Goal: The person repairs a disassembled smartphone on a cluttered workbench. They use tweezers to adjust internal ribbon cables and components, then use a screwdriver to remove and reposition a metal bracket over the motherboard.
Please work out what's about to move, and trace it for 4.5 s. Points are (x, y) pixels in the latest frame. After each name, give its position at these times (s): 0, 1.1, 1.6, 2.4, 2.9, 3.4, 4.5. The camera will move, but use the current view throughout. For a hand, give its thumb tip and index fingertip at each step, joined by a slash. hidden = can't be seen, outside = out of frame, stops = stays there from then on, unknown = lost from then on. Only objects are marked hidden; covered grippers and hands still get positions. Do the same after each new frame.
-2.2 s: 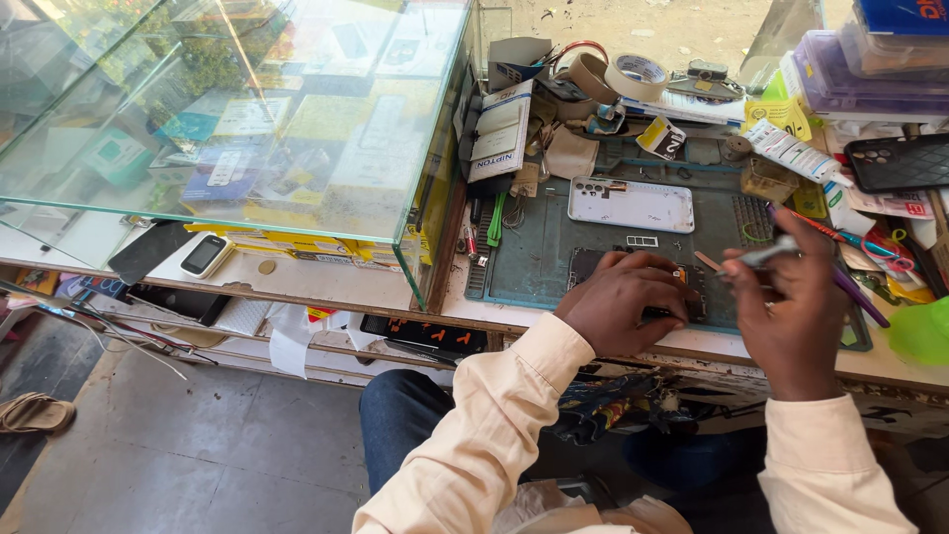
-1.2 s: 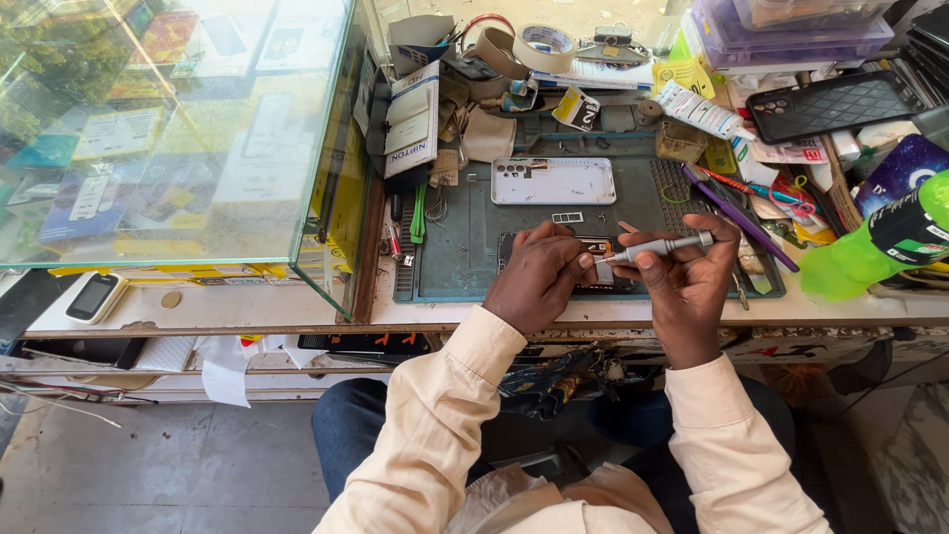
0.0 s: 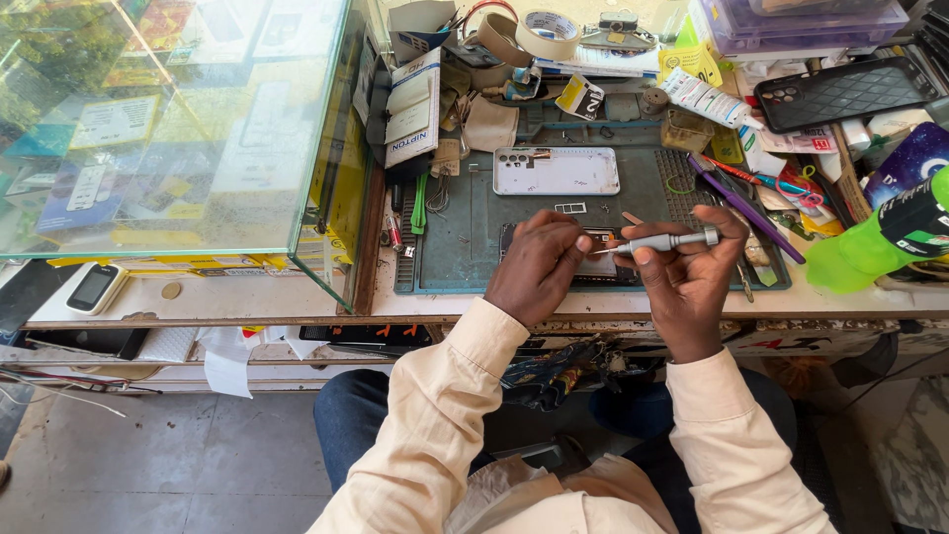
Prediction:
silver precision screwdriver: (658, 242) (676, 230) (657, 231) (664, 225) (654, 224) (652, 224) (654, 231)
left hand: (589, 240)/(595, 254) (616, 296)/(617, 267) (614, 297)/(617, 269) (612, 295)/(618, 266) (610, 296)/(614, 269) stops
right hand: (642, 252)/(696, 207) (653, 242)/(696, 194) (643, 243)/(662, 193) (639, 241)/(669, 183) (635, 241)/(655, 185) (636, 240)/(657, 186) (637, 247)/(668, 188)

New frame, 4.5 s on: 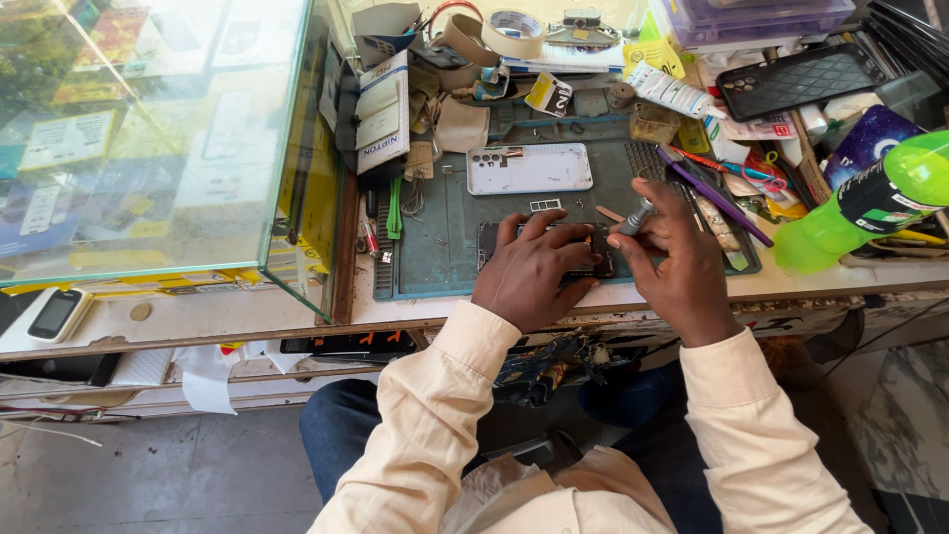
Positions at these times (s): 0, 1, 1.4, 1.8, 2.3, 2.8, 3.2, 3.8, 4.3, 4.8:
silver precision screwdriver: (632, 223) (644, 179) (616, 185) (627, 188) (634, 185) (631, 189) (641, 196) (658, 226) (662, 212) (657, 218)
left hand: (592, 289)/(591, 264) (604, 290)/(584, 230) (602, 289)/(582, 230) (603, 270)/(570, 216) (608, 276)/(577, 217) (613, 283)/(578, 216) (544, 236)/(555, 198) (549, 243)/(562, 207) (550, 245)/(563, 209) (552, 247)/(563, 216)
right hand: (616, 239)/(643, 179) (623, 186)/(667, 139) (606, 197)/(626, 161) (616, 194)/(647, 166) (625, 187)/(656, 162) (621, 191)/(655, 166) (630, 196)/(665, 170) (648, 216)/(683, 184) (654, 206)/(693, 175) (647, 212)/(680, 179)

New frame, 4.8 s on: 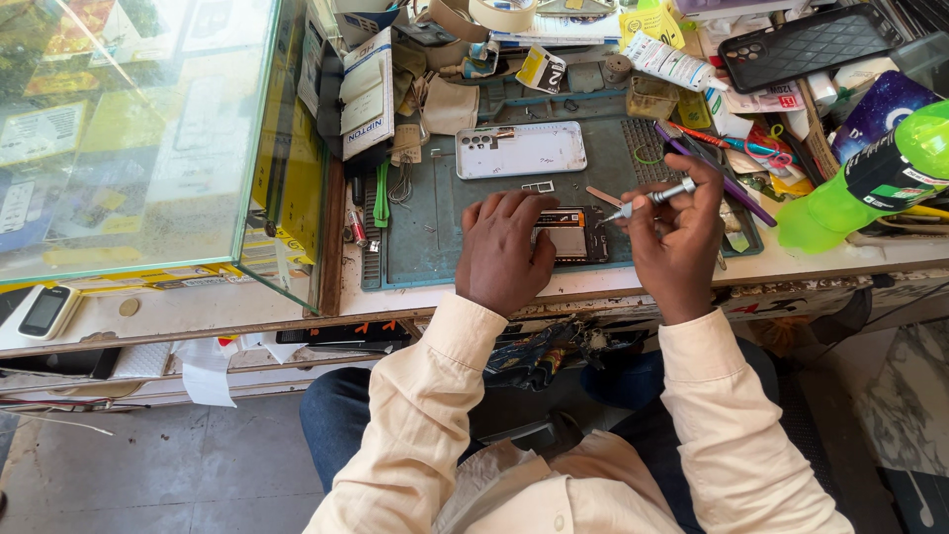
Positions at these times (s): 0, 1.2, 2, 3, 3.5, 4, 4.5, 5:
silver precision screwdriver: (648, 202) (649, 213) (649, 211) (654, 211) (671, 198) (655, 208) (632, 216) (642, 213)
left hand: (539, 236)/(550, 202) (554, 242)/(560, 211) (597, 292)/(596, 238) (597, 299)/(601, 248) (598, 298)/(600, 246) (589, 272)/(581, 226) (573, 254)/(569, 244) (557, 237)/(548, 233)
right hand: (638, 196)/(672, 160) (646, 209)/(672, 167) (640, 207)/(666, 169) (642, 204)/(671, 169) (668, 190)/(707, 164) (649, 200)/(686, 164) (623, 217)/(652, 171) (638, 214)/(667, 169)

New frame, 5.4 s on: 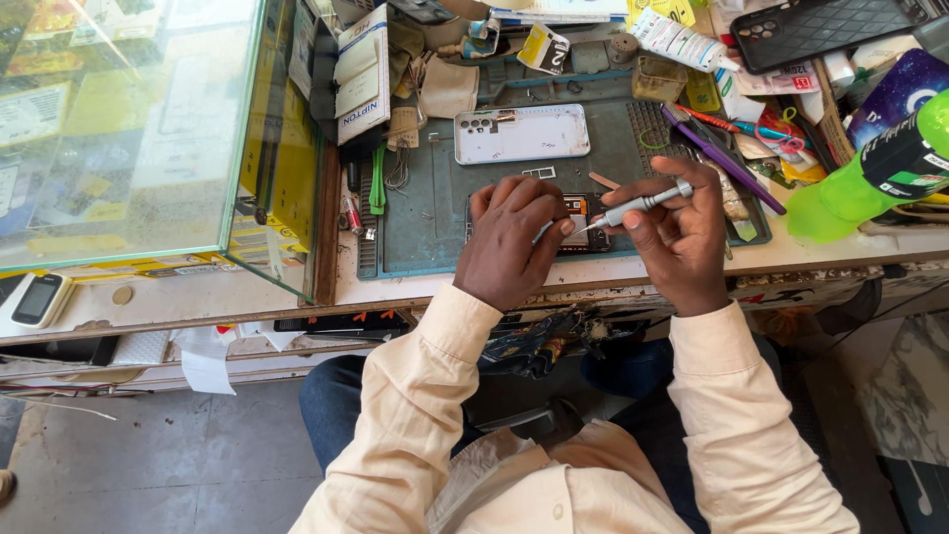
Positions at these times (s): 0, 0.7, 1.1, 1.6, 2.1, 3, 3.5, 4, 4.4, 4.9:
right hand: (629, 214)/(659, 160) (638, 205)/(669, 154) (635, 206)/(666, 154) (633, 206)/(664, 156) (633, 208)/(664, 157) (622, 215)/(649, 178) stops

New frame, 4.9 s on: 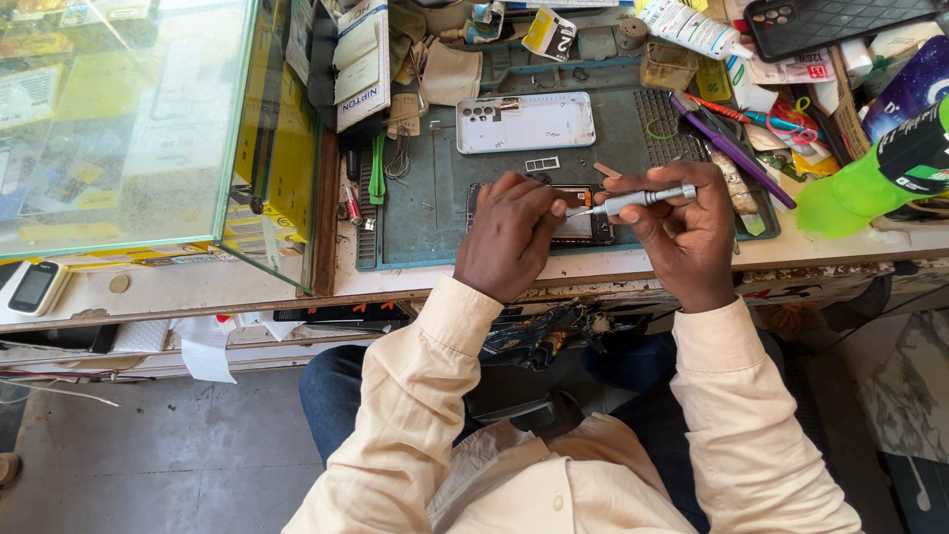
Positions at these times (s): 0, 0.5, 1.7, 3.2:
silver precision screwdriver: (635, 200) (680, 156) (634, 159) (612, 153)
left hand: (566, 201)/(566, 203) (567, 227)/(569, 201) (574, 252)/(565, 223) (578, 250)/(566, 223)
right hand: (628, 211)/(655, 173) (664, 160)/(728, 121) (611, 169)/(643, 121) (595, 169)/(612, 111)

